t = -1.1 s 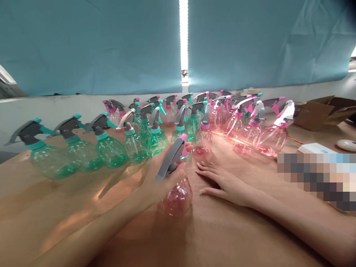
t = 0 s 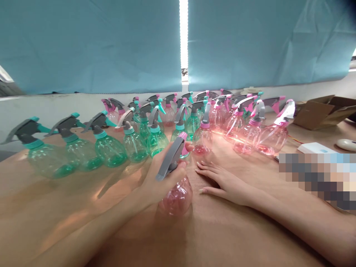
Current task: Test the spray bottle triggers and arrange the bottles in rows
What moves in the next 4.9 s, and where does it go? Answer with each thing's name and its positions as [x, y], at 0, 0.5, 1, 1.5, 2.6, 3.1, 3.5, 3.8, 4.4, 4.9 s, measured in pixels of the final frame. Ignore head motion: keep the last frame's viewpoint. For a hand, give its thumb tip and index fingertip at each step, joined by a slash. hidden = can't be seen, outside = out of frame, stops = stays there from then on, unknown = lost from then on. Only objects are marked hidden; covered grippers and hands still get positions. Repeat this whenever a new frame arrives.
left hand: [185, 164]/[193, 146] [182, 164]/[189, 153] [181, 166]/[187, 162] [184, 163]/[189, 148] [191, 169]/[192, 141] [194, 174]/[195, 141] [191, 170]/[191, 143] [189, 170]/[190, 149] [188, 169]/[188, 160] [190, 170]/[191, 148]

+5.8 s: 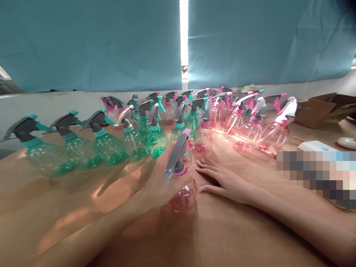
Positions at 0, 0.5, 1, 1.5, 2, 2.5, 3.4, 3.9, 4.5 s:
pink spray bottle with grey trigger head: [181, 182] [181, 182] [180, 183] [179, 185] [179, 183] [182, 182] [242, 152] [233, 138] [224, 130]

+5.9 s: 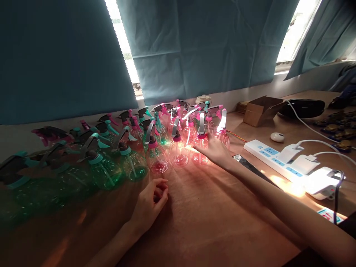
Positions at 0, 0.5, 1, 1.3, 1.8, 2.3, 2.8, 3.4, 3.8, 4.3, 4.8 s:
pink spray bottle with grey trigger head: [202, 145] [195, 173] [140, 214] [108, 235] [95, 246] [101, 241] [97, 243] stops
left hand: [166, 190]/[166, 184] [173, 190]/[170, 181] [142, 200]/[138, 177] [102, 212]/[102, 196] [95, 218]/[98, 204] [102, 215]/[105, 208] [97, 216]/[101, 204] [97, 217]/[99, 206] [98, 217]/[102, 203] [97, 219]/[100, 206] [98, 219]/[101, 203]
right hand: [194, 146]/[203, 139] [188, 178]/[198, 166] [125, 230]/[145, 209] outside/[110, 217] [138, 243]/[142, 210] [141, 241]/[140, 203] [142, 242]/[143, 204] stops

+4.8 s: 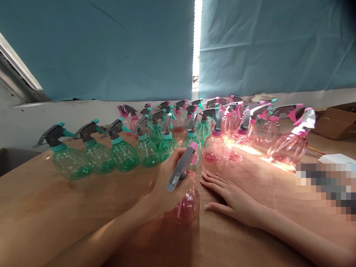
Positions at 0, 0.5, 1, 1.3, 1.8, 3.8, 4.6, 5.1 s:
left hand: [191, 174]/[194, 162] [191, 174]/[194, 160] [188, 176]/[190, 167] [189, 174]/[191, 164] [191, 172]/[195, 159] [186, 173]/[185, 172] [194, 169]/[196, 152] [192, 175]/[194, 152]

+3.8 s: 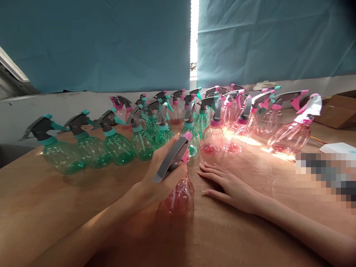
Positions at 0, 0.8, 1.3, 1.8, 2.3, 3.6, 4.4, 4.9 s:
pink spray bottle with grey trigger head: [177, 185] [180, 184] [181, 181] [193, 179] hidden hidden [190, 181] [190, 181]
left hand: [181, 164]/[180, 164] [189, 160]/[192, 143] [188, 166]/[190, 143] [201, 168]/[206, 140] unknown

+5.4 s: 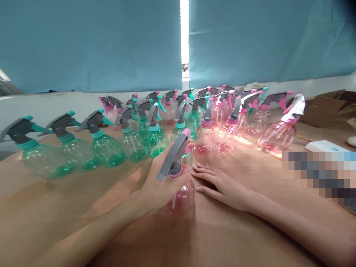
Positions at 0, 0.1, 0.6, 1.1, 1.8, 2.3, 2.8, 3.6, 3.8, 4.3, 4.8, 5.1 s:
pink spray bottle with grey trigger head: [178, 183] [178, 183] [177, 185] [177, 183] [176, 184] [189, 182] [224, 153] [256, 127] [254, 127] [256, 124] stops
pink spray bottle with grey trigger head: [281, 131] [281, 131] [281, 131] [281, 131] [281, 131] [281, 131] [281, 131] [281, 131] [281, 131] [281, 131] [277, 125] [303, 118]
left hand: [189, 168]/[192, 150] [188, 168]/[192, 150] [186, 170]/[188, 160] [187, 168]/[190, 144] [187, 168]/[191, 137] [201, 163]/[197, 147] [263, 175]/[246, 138] [247, 158]/[245, 154] [250, 158]/[248, 154] [259, 157]/[256, 152] [267, 160]/[265, 155] [266, 162]/[264, 157]

